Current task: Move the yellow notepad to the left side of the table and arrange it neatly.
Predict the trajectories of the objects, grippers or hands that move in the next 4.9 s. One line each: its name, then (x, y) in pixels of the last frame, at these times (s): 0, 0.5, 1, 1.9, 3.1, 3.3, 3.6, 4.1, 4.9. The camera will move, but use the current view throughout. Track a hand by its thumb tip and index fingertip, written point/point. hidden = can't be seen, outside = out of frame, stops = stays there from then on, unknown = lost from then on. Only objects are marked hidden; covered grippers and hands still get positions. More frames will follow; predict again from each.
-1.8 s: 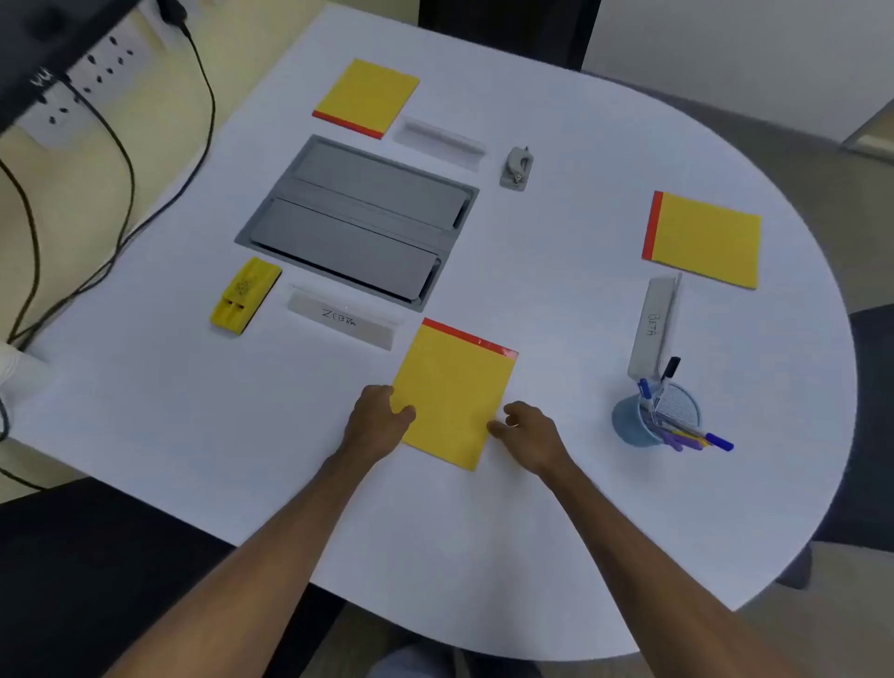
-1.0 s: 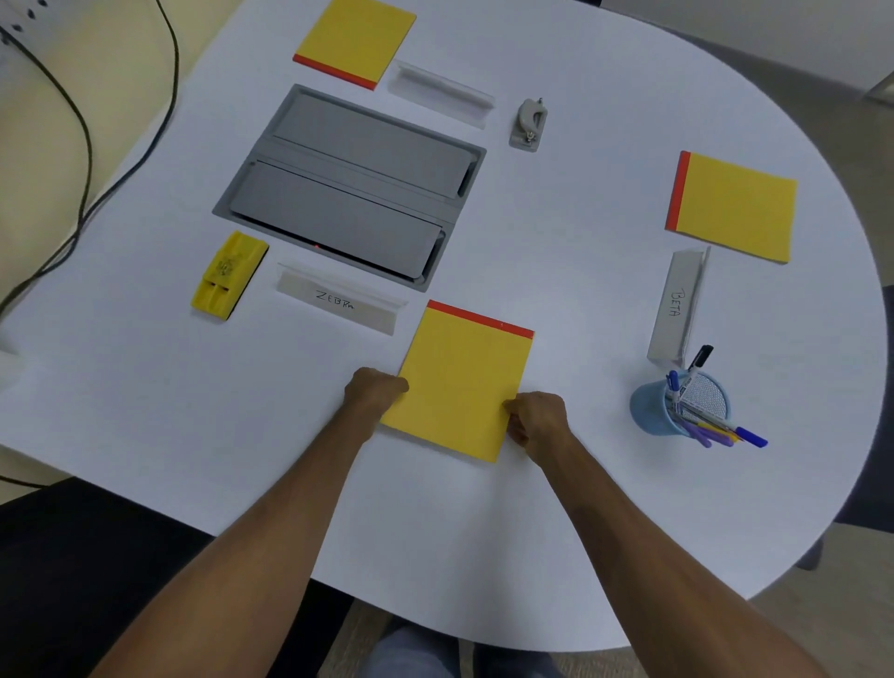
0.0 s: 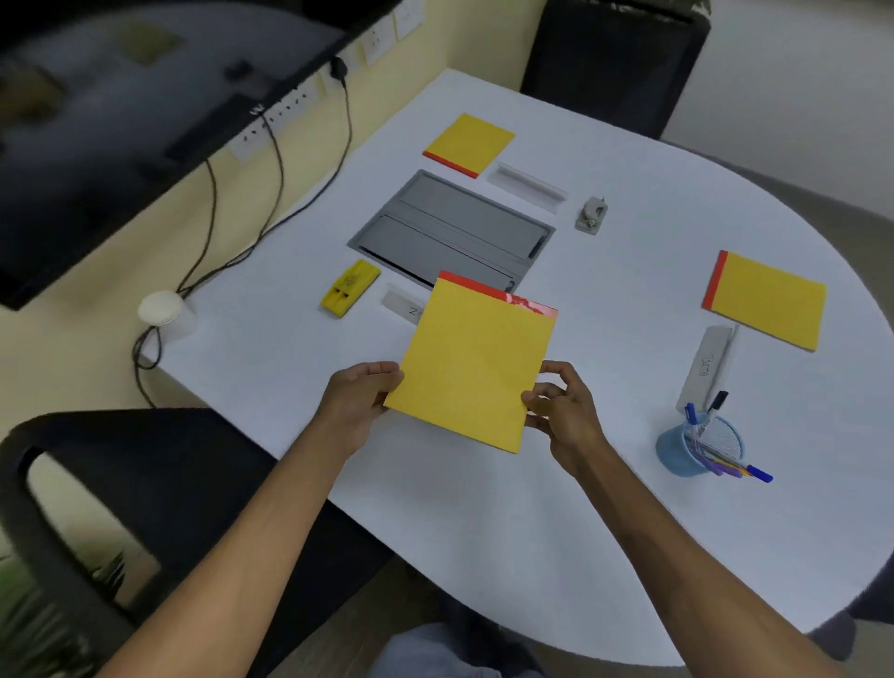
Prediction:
yellow notepad with red binding: (474, 361) (394, 325) (280, 300) (273, 279) stops
yellow whiteboard eraser: (349, 287) (349, 287) (349, 287) (349, 287) (348, 295) (349, 295) (341, 252) (310, 224) (316, 227)
left hand: (398, 380)/(401, 372) (335, 387)/(332, 378) (232, 347)/(224, 340) (246, 322)/(239, 315) (253, 308)/(244, 303) (276, 302)/(267, 294) (310, 286)/(293, 276) (321, 277)/(301, 266) (321, 278)/(302, 267)
right hand: (529, 401)/(530, 373) (441, 376)/(446, 346) (328, 320)/(344, 298) (322, 252)/(323, 250) (361, 286)/(336, 274) (362, 282)/(337, 274) (353, 261)/(344, 238) (309, 231)/(321, 214) (307, 230)/(327, 205)

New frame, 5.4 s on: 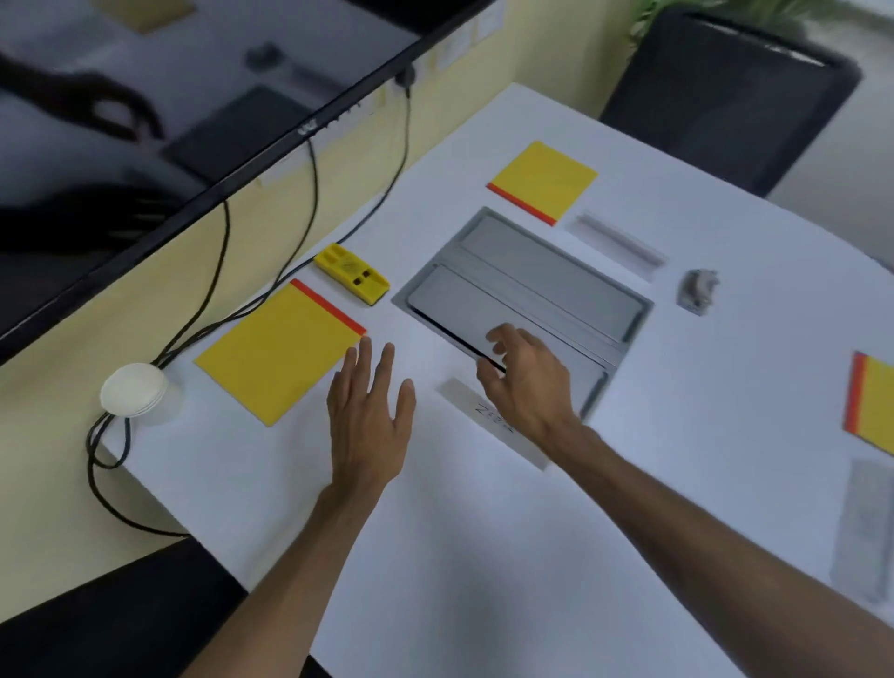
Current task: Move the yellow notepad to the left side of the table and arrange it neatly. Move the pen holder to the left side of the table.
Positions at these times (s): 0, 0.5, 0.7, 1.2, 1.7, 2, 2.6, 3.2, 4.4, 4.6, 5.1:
blue mesh pen holder with pens: hidden (889, 667) (889, 667) (889, 667) (889, 667) (889, 667) outside (792, 560) (410, 244) (391, 228) (378, 226)
left hand: (407, 386)/(384, 353) (559, 562)/(536, 503) (639, 664)/(616, 581) outside outside outside/(866, 657) outside/(816, 618) (630, 597)/(579, 525) (412, 345)/(377, 324) stops
right hand: (483, 361)/(492, 339) (656, 571)/(653, 542) outside/(731, 642) outside outside outside outside (809, 631)/(830, 549) (397, 260)/(418, 232) (377, 242)/(399, 217) (366, 237)/(388, 213)

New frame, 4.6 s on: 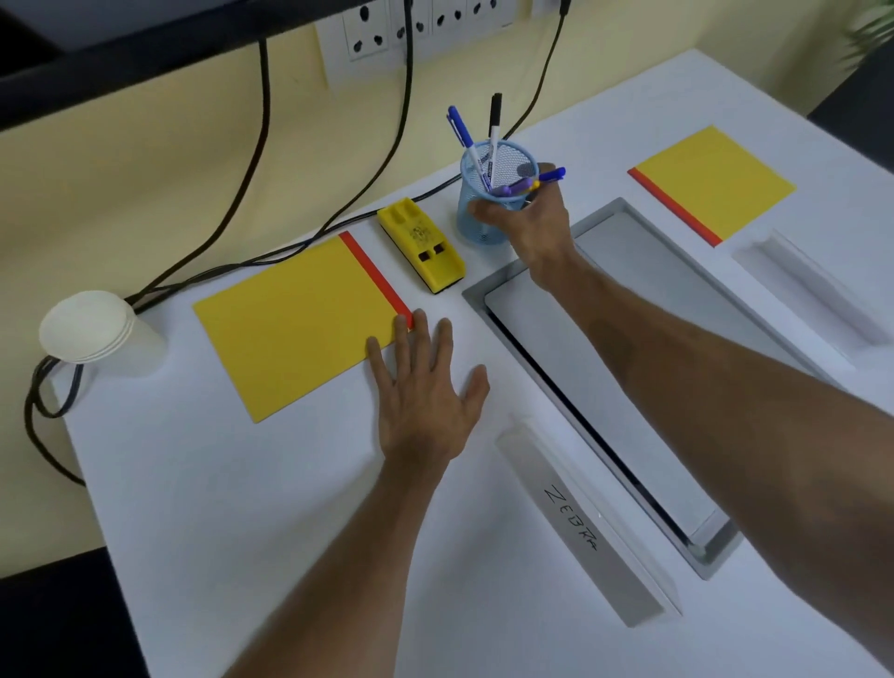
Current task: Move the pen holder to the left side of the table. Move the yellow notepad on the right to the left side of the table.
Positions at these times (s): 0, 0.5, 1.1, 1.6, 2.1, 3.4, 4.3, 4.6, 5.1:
blue mesh pen holder with pens: (494, 193) (476, 188) stops
left hand: (480, 366)/(437, 319) (483, 367)/(438, 317) (473, 369)/(437, 320) (633, 506)/(581, 401) outside outside outside outside unknown
right hand: (470, 207)/(510, 180) (456, 198)/(494, 173) (535, 271)/(558, 242) outside unknown

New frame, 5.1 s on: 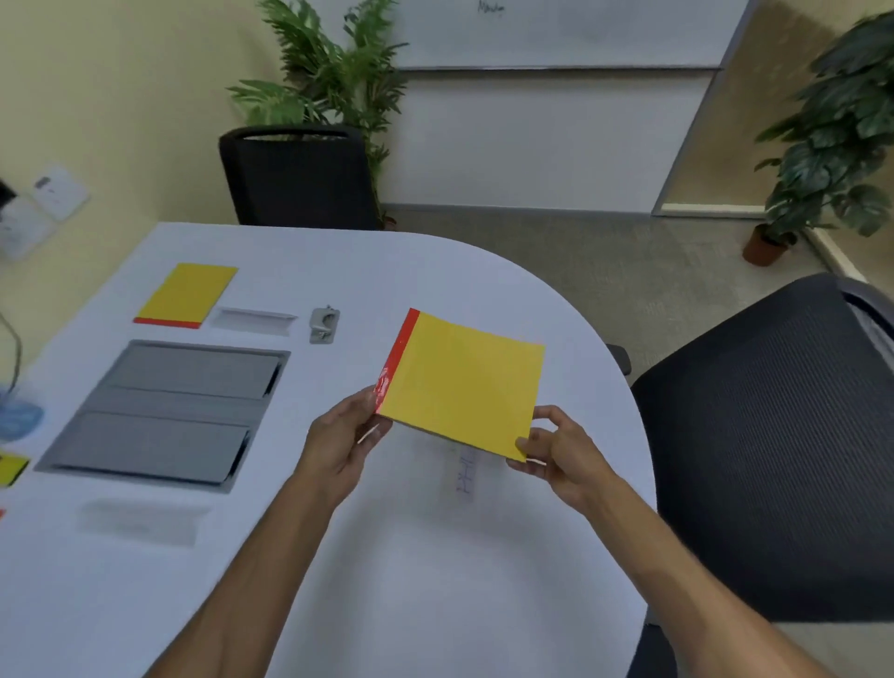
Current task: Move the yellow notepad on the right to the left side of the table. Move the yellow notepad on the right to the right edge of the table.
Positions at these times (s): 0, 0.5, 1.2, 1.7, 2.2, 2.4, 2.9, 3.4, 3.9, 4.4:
yellow notepad with red binding: (460, 383) (347, 507) (67, 592) outside outside outside stops
left hand: (374, 406)/(383, 397) (307, 604)/(299, 572) outside outside outside outside outside outside outside (31, 612)/(30, 591)
right hand: (518, 452)/(519, 425) (401, 611)/(411, 564) (187, 523)/(206, 503) (21, 555)/(24, 545) outside outside outside outside outside (133, 589)/(134, 581)

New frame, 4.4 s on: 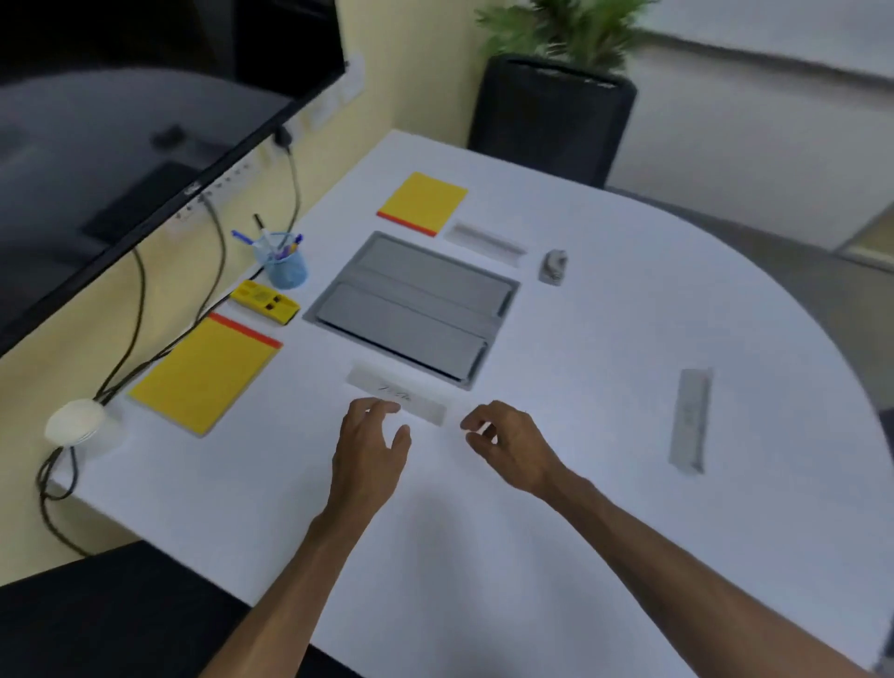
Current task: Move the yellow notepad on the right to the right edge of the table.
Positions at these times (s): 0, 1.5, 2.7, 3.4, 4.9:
left hand: (411, 430)/(405, 414) outside outside outside outside
right hand: (482, 442)/(475, 435) outside outside outside outside

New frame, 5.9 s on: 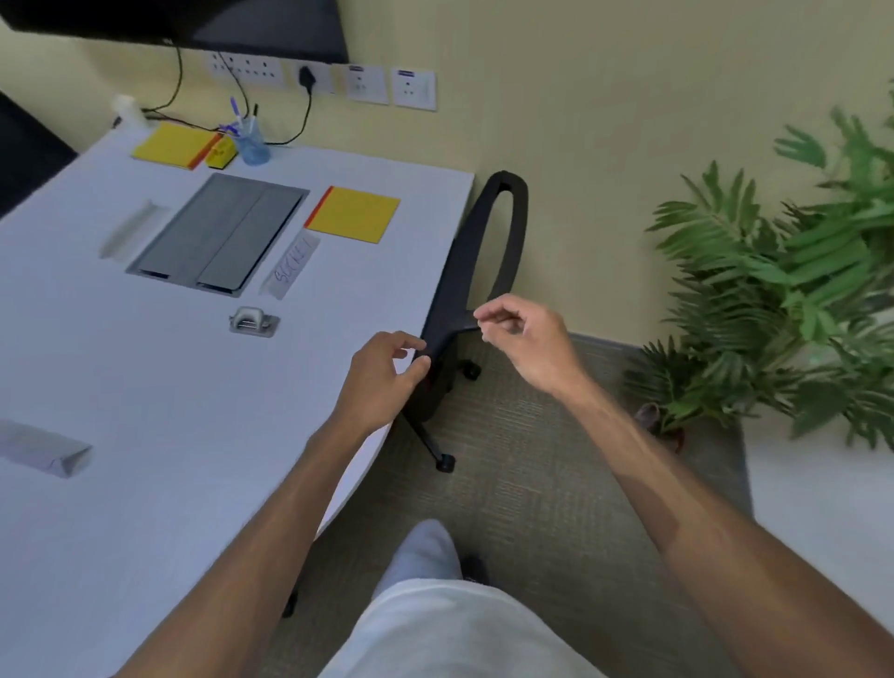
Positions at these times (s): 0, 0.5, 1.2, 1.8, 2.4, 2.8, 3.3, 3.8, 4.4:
yellow notepad with red binding: (352, 214) (352, 214) (352, 214) (352, 214) (352, 214) (352, 214) (355, 207) (351, 170) (342, 170)
left hand: (427, 355)/(424, 342) (398, 249)/(396, 245) (392, 192)/(373, 186) (402, 155)/(383, 153) (377, 179)/(364, 188) (365, 213)/(362, 230) (367, 224)/(362, 223) (356, 188)/(352, 182) (352, 191)/(347, 182)
right hand: (487, 325)/(477, 320) (439, 211)/(431, 209) (414, 165)/(407, 165) (418, 131)/(410, 133) (388, 164)/(382, 166) (376, 185)/(376, 184) (381, 180)/(378, 182) (376, 159)/(370, 153) (365, 170)/(366, 160)

